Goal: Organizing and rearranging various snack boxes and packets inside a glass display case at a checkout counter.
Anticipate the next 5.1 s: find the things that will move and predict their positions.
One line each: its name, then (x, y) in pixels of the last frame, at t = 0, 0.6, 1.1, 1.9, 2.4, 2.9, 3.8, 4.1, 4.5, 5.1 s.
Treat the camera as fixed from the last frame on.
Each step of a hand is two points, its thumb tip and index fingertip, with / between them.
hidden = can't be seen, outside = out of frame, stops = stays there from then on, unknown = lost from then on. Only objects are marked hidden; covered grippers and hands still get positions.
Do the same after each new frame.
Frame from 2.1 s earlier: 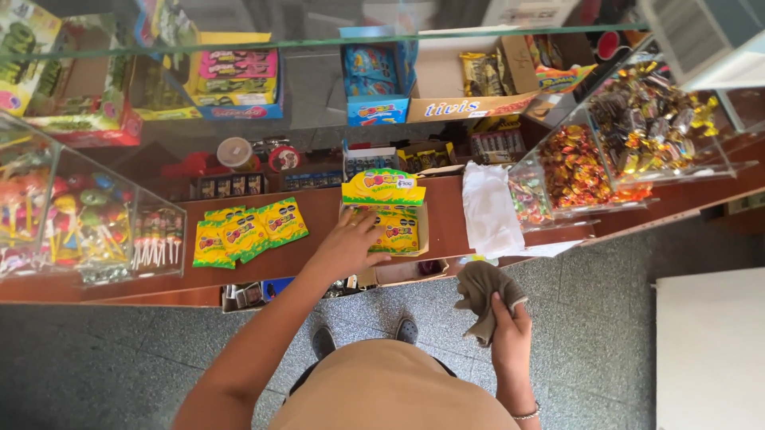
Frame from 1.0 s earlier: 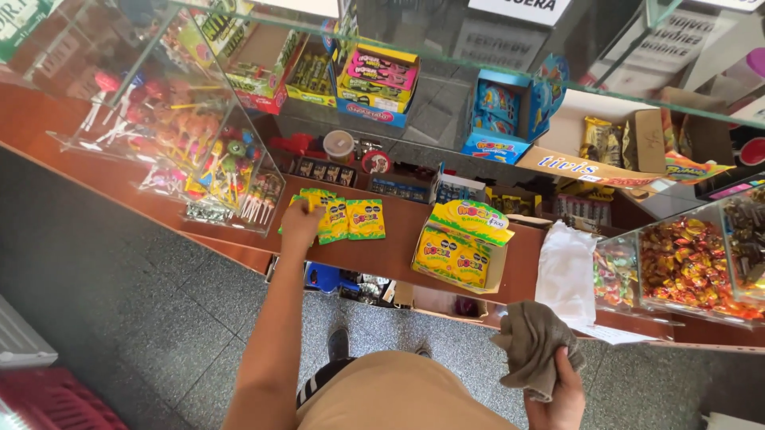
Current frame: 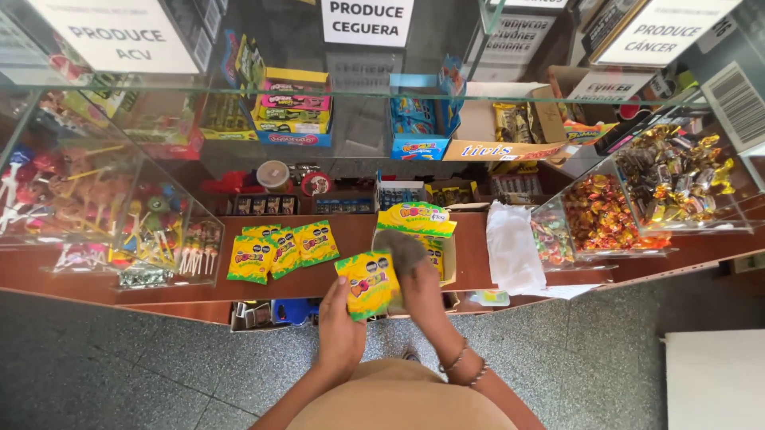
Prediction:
gray-brown cleaning cloth: (403, 254) (489, 328) (546, 351) (516, 332) (509, 331) (387, 305) (525, 334) (534, 350) (533, 342) (522, 335)
yellow candy packet: (367, 284) (405, 263) (431, 259) stops
yellow candy packet: (250, 259) (250, 259) (250, 259) (251, 259) (257, 259) (354, 269) (392, 253) (410, 257) (400, 252) (398, 250)
left hand: (344, 281)/(363, 277) (403, 257)/(403, 263) (422, 259)/(416, 245) (257, 267)/(224, 258) (271, 258)/(243, 259) (362, 286)/(365, 266) (390, 254)/(384, 235) (392, 255)/(391, 232) (423, 288)/(420, 273) (372, 266)/(376, 256)
right hand: (403, 264)/(399, 252) (483, 324)/(490, 317) (544, 345)/(543, 335) (530, 324)/(522, 312) (524, 330)/(521, 320) (394, 301)/(390, 277) (562, 326)/(544, 321) (570, 342)/(529, 319) (570, 332)/(529, 311) (548, 326)/(533, 313)

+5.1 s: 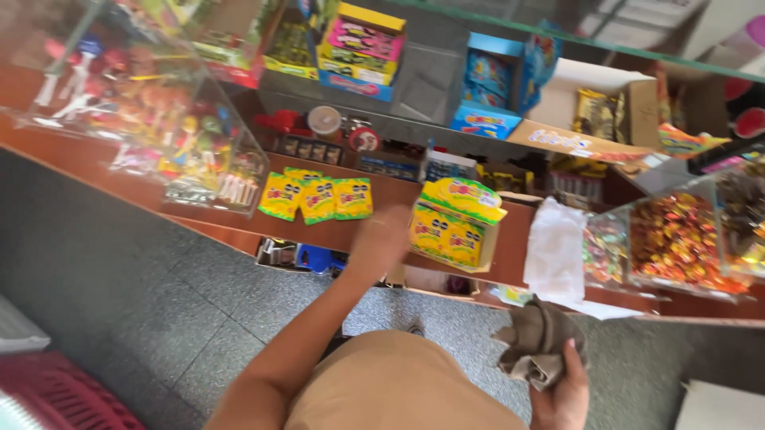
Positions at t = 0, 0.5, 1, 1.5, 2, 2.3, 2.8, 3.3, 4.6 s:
gray-brown cleaning cloth: (539, 342) (518, 337) (516, 309) (433, 246) (415, 269) (467, 280) (481, 333) (519, 356) (433, 274)
yellow candy packet: (281, 196) (282, 191) (319, 206) (407, 261) (415, 266) (420, 269) (440, 247) (471, 242) (469, 239)
yellow candy packet: (317, 199) (317, 199) (317, 199) (317, 199) (317, 199) (317, 199) (317, 199) (317, 199) (400, 230)
left hand: (400, 234)/(407, 225) (287, 203)/(263, 188) (321, 218)/(324, 208) (410, 285)/(419, 271) (411, 287)/(419, 268) (416, 279)/(424, 262) (440, 251)/(436, 250) (462, 246)/(463, 225) (392, 255)/(395, 240)
right hand: (570, 341)/(557, 324) (544, 331)/(531, 314) (497, 331)/(535, 309) (427, 255)/(433, 234) (405, 288)/(409, 254) (472, 270)/(458, 267) (483, 320)/(483, 314) (529, 347)/(523, 335) (435, 284)/(433, 250)

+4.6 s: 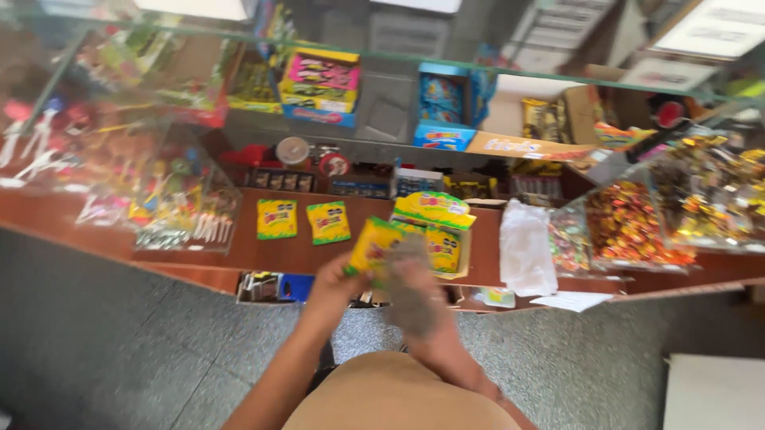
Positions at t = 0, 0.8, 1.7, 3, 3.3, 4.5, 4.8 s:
gray-brown cleaning cloth: (410, 287) (385, 290) (435, 312) (505, 327) (498, 331) (329, 284) (368, 265)
yellow candy packet: (374, 248) hidden (399, 321) (405, 241) stops
yellow candy packet: (276, 219) (276, 219) (276, 219) (276, 219) (276, 217) (319, 260) (333, 275)
left hand: (369, 274)/(371, 259) (376, 266)/(388, 254) (402, 310)/(402, 297) (432, 278)/(424, 243) (298, 228)/(285, 226) (324, 251)/(339, 244) (317, 265)/(324, 270)
right hand: (413, 296)/(407, 264) (394, 288)/(391, 266) (413, 323)/(419, 312) (507, 318)/(503, 312) (506, 324)/(503, 315) (317, 285)/(320, 265) (356, 276)/(365, 256)

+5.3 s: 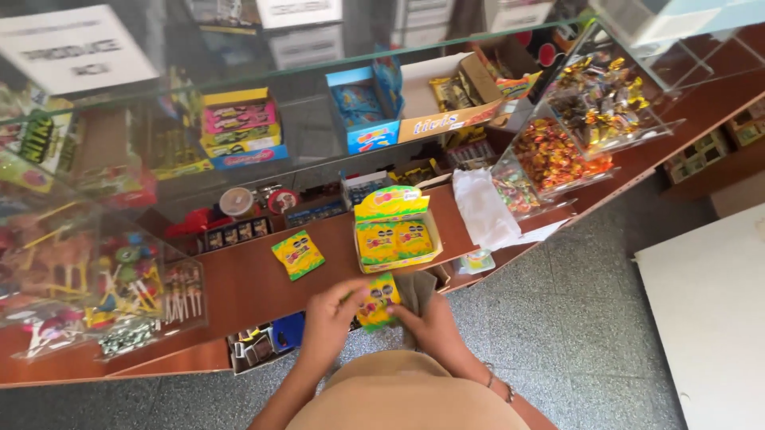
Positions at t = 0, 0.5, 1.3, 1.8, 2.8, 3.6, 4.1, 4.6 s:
gray-brown cleaning cloth: (415, 296) (504, 309) (509, 293) (498, 291) (395, 242) (475, 262) (498, 283) (488, 274)
yellow candy packet: (378, 301) (414, 233) stops
yellow candy packet: (298, 254) (298, 254) (298, 254) (306, 252) (363, 260) (369, 238) (380, 234) (378, 237)
left hand: (365, 291)/(371, 281) (406, 218)/(407, 218) (418, 259)/(414, 243) (300, 248)/(293, 259) (350, 264)/(361, 249) (352, 234)/(351, 227) (388, 253)/(380, 247) (375, 268)/(377, 250)
right hand: (389, 309)/(401, 300) (492, 304)/(498, 313) (519, 284)/(505, 272) (507, 281)/(496, 276) (389, 255)/(388, 244) (466, 253)/(465, 259) (496, 276)/(488, 277) (486, 265)/(482, 265)

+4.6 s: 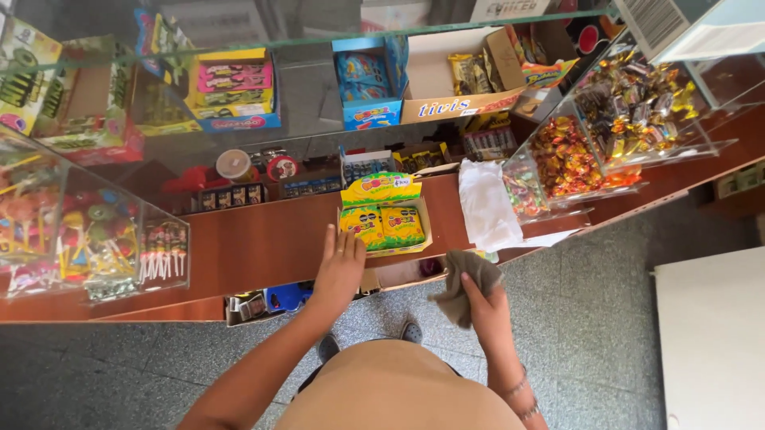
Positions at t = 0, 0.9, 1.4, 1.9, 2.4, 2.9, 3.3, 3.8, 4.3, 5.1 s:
gray-brown cleaning cloth: (466, 284) (437, 216) stops
yellow and green candy display box: (385, 217) (359, 233) (275, 201) (265, 99) (282, 82) (289, 84) (293, 90) (292, 79) (300, 87) (300, 87)
blue candy display box: (368, 84) (368, 84) (368, 84) (368, 84) (368, 84) (368, 84) (368, 84) (368, 84) (365, 85) (384, 180)
left hand: (353, 258)/(357, 240) (334, 232)/(329, 233) (247, 230)/(263, 231) (235, 127)/(252, 141) (267, 108)/(286, 128) (245, 136)/(238, 104) (237, 127)/(237, 107) (247, 118)/(241, 102) (239, 126)/(216, 99) (290, 213)/(300, 200)
right hand: (465, 275)/(463, 273) (380, 254)/(408, 225) (291, 267)/(327, 208) (300, 162)/(315, 98) (321, 123)/(323, 90) (310, 125)/(314, 116) (309, 118)/(315, 111) (315, 116)/(318, 107) (324, 124)/(327, 103) (392, 235)/(401, 226)

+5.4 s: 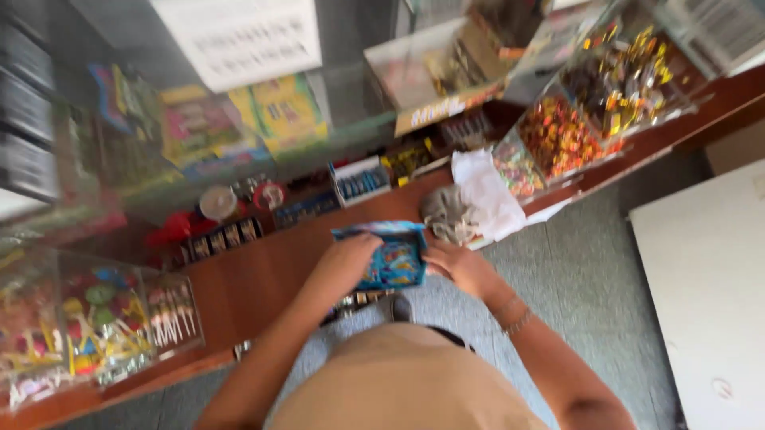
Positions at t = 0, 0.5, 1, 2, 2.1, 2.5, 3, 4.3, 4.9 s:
blue candy display box: (382, 256) (381, 244) (383, 247) (391, 242) (389, 242) (390, 235) (393, 242) (398, 243) (391, 238)
bunch of blue candy packets: hidden hidden (370, 256) (259, 292) (240, 290) stops
bunch of blue candy packets: (400, 262) (400, 262) (400, 262) (400, 262) (400, 262) (400, 262) (408, 249) (282, 269) (271, 279)
left hand: (371, 258)/(383, 246) (369, 253)/(371, 239) (375, 274)/(377, 237) (269, 273)/(271, 250) (321, 259)/(324, 245) (410, 248)/(390, 226) (416, 267)/(398, 234) (308, 287)/(298, 258) (386, 242)/(387, 229)
right hand: (427, 269)/(424, 260) (411, 272)/(411, 242) (411, 278)/(411, 245) (420, 282)/(418, 246) (420, 280)/(418, 247) (425, 270)/(417, 259) (419, 279)/(419, 251) (425, 280)/(421, 249) (427, 275)/(423, 256)

